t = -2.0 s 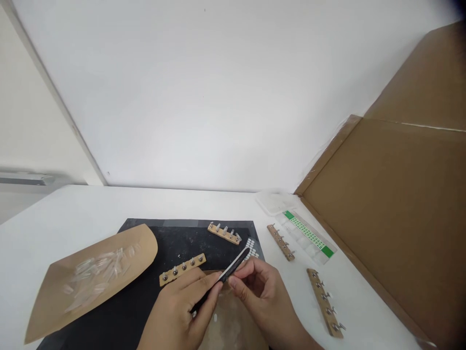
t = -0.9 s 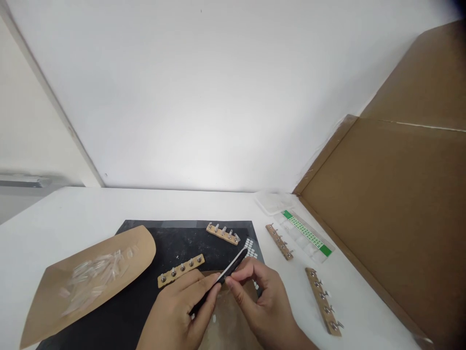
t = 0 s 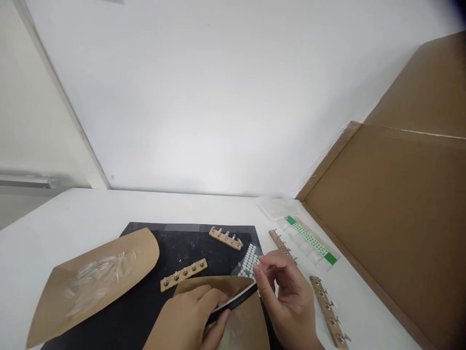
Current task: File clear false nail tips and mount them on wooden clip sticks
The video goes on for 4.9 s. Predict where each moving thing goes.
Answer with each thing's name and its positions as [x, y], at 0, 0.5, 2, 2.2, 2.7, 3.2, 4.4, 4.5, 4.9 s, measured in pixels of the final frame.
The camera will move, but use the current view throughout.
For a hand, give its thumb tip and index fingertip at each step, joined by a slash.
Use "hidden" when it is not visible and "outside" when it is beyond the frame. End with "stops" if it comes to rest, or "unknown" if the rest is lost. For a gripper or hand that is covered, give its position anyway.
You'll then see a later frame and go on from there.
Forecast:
black nail file: [231, 303] [232, 316] stops
clear false nail tip: [256, 262] [248, 270] [239, 276] [239, 276] [238, 277] [231, 282] [229, 290] [229, 290] [230, 296]
left hand: [219, 310]/[227, 306] [221, 308]/[226, 315] [219, 302]/[241, 290] [225, 311]/[231, 321] [226, 303]/[235, 307] [218, 296]/[231, 279] [223, 293]/[229, 302] [224, 293]/[230, 302] [232, 296]/[232, 313]
right hand: [258, 268]/[259, 266] [253, 270]/[251, 277] [246, 275]/[243, 283] [245, 276]/[243, 283] [244, 277]/[243, 285] [237, 288]/[238, 290] [236, 286]/[231, 290] [235, 285]/[231, 292] [234, 289]/[234, 304]

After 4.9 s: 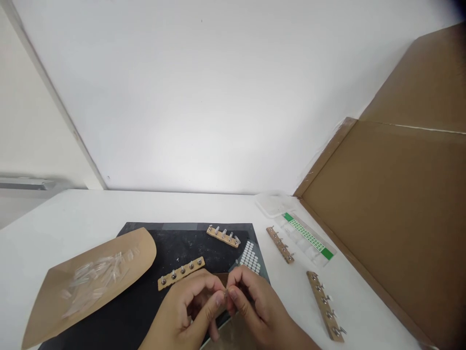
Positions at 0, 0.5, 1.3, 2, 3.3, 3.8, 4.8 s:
clear false nail tip: [226, 293] [228, 301] [228, 292] [229, 302] [225, 291] [223, 290] [223, 288]
left hand: [227, 293]/[228, 310] [227, 295]/[227, 323] [218, 292]/[227, 294] [223, 307]/[235, 300] [218, 292]/[227, 291] [219, 293]/[223, 294] [218, 291]/[225, 287]
right hand: [229, 286]/[230, 301] [234, 292]/[232, 307] [235, 287]/[237, 303] [229, 312]/[229, 310] [227, 296]/[227, 302] stops

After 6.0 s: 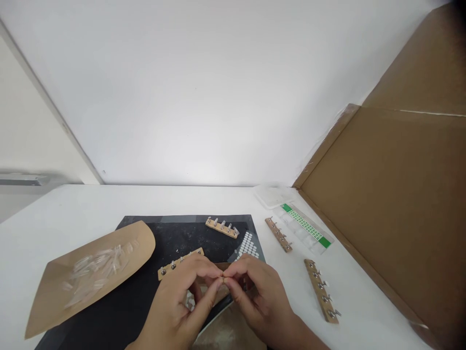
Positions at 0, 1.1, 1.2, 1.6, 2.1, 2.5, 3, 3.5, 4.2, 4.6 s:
left hand: [217, 280]/[223, 282] [213, 271]/[221, 276] [213, 269]/[220, 274] [220, 278]/[221, 277] [223, 281]/[222, 283] [221, 283]/[220, 291] [218, 285]/[220, 290] [216, 288]/[219, 296] [218, 289]/[221, 297] [217, 290]/[223, 292]
right hand: [227, 280]/[225, 282] [225, 276]/[223, 283] [225, 275]/[223, 282] [225, 277]/[227, 286] [225, 281]/[231, 291] [224, 287]/[230, 295] [227, 286]/[232, 295] [227, 288]/[231, 297] [227, 289]/[228, 295] [228, 287]/[228, 291]

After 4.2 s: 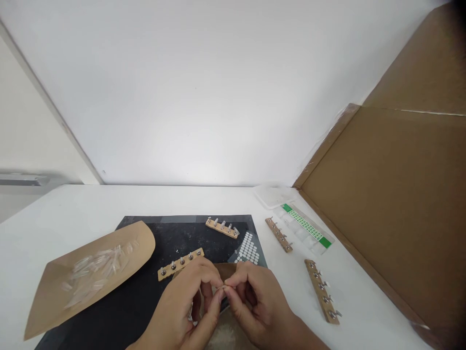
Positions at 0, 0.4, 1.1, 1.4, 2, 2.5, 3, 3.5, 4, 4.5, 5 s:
black nail file: [223, 306] [223, 306] [223, 306] [224, 305] [221, 301] [219, 279] [217, 274] [216, 273] [214, 273] [210, 278] [217, 282]
clear false nail tip: [222, 287] [224, 284] [229, 271] [249, 248] [238, 259] [236, 268] [239, 261] [233, 262] [234, 260] [228, 266] [240, 259]
left hand: [218, 290]/[221, 298] [218, 290]/[223, 293] [217, 283]/[223, 266] [222, 303]/[218, 295] [220, 302]/[227, 293] [218, 280]/[222, 280] [220, 276]/[217, 272] [220, 276]/[218, 271] [216, 279]/[220, 267] [216, 278]/[228, 271] [218, 284]/[228, 279]
right hand: [227, 290]/[228, 296] [229, 288]/[229, 291] [237, 268]/[233, 274] [252, 247]/[250, 256] [243, 257]/[243, 269] [242, 267]/[242, 275] [244, 261]/[244, 269] [239, 262]/[240, 269] [239, 264]/[236, 269] [236, 265]/[236, 277] [246, 258]/[246, 265]

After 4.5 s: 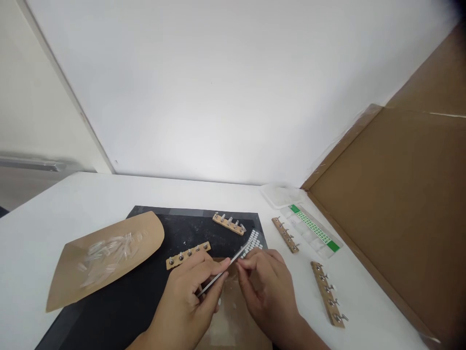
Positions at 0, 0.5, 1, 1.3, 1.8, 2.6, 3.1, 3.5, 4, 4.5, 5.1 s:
black nail file: [222, 271] [227, 277] [237, 299] [237, 297] [239, 301] stops
clear false nail tip: [237, 262] [249, 256] [284, 252] [305, 250] [250, 256] [247, 259] [247, 260] [252, 265] [241, 283] [242, 287] [243, 288]
left hand: [225, 273]/[237, 267] [227, 279]/[236, 275] [227, 286]/[232, 290] [229, 286]/[247, 278] [228, 287]/[239, 292] [241, 318]/[232, 328] [237, 311]/[248, 316] [233, 300]/[254, 282] [237, 289]/[240, 290] [240, 292]/[248, 287] [241, 299]/[248, 294]
right hand: [244, 262]/[244, 273] [255, 256]/[255, 262] [310, 242]/[313, 237] [324, 238]/[328, 239] [256, 257]/[255, 260] [253, 259]/[253, 261] [253, 261]/[253, 265] [255, 268]/[257, 269] [243, 289]/[247, 303] [239, 300]/[245, 309] [233, 301]/[246, 289]

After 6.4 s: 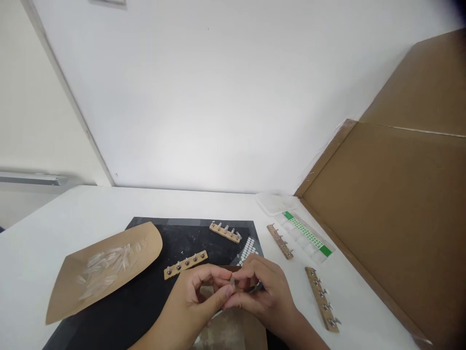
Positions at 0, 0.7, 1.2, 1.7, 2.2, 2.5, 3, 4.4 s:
black nail file: [220, 310] [220, 310] [227, 300] [229, 297] [224, 269] [226, 268] [227, 270] [222, 273]
clear false nail tip: [232, 281] [227, 273] [243, 253] [241, 255] [234, 268] [233, 265] [230, 272] [226, 276]
left hand: [235, 286]/[233, 280] [227, 276]/[229, 278] [230, 326]/[229, 308] [221, 303]/[225, 309] [223, 283]/[227, 288] [223, 279]/[225, 299] [224, 287]/[232, 296] [224, 287]/[223, 315]
right hand: [223, 303]/[235, 283] [232, 281]/[228, 274] [247, 255]/[242, 254] [247, 259]/[243, 257] [242, 269]/[237, 271] [240, 267]/[236, 269] [240, 270]/[234, 278] [234, 276]/[230, 286]

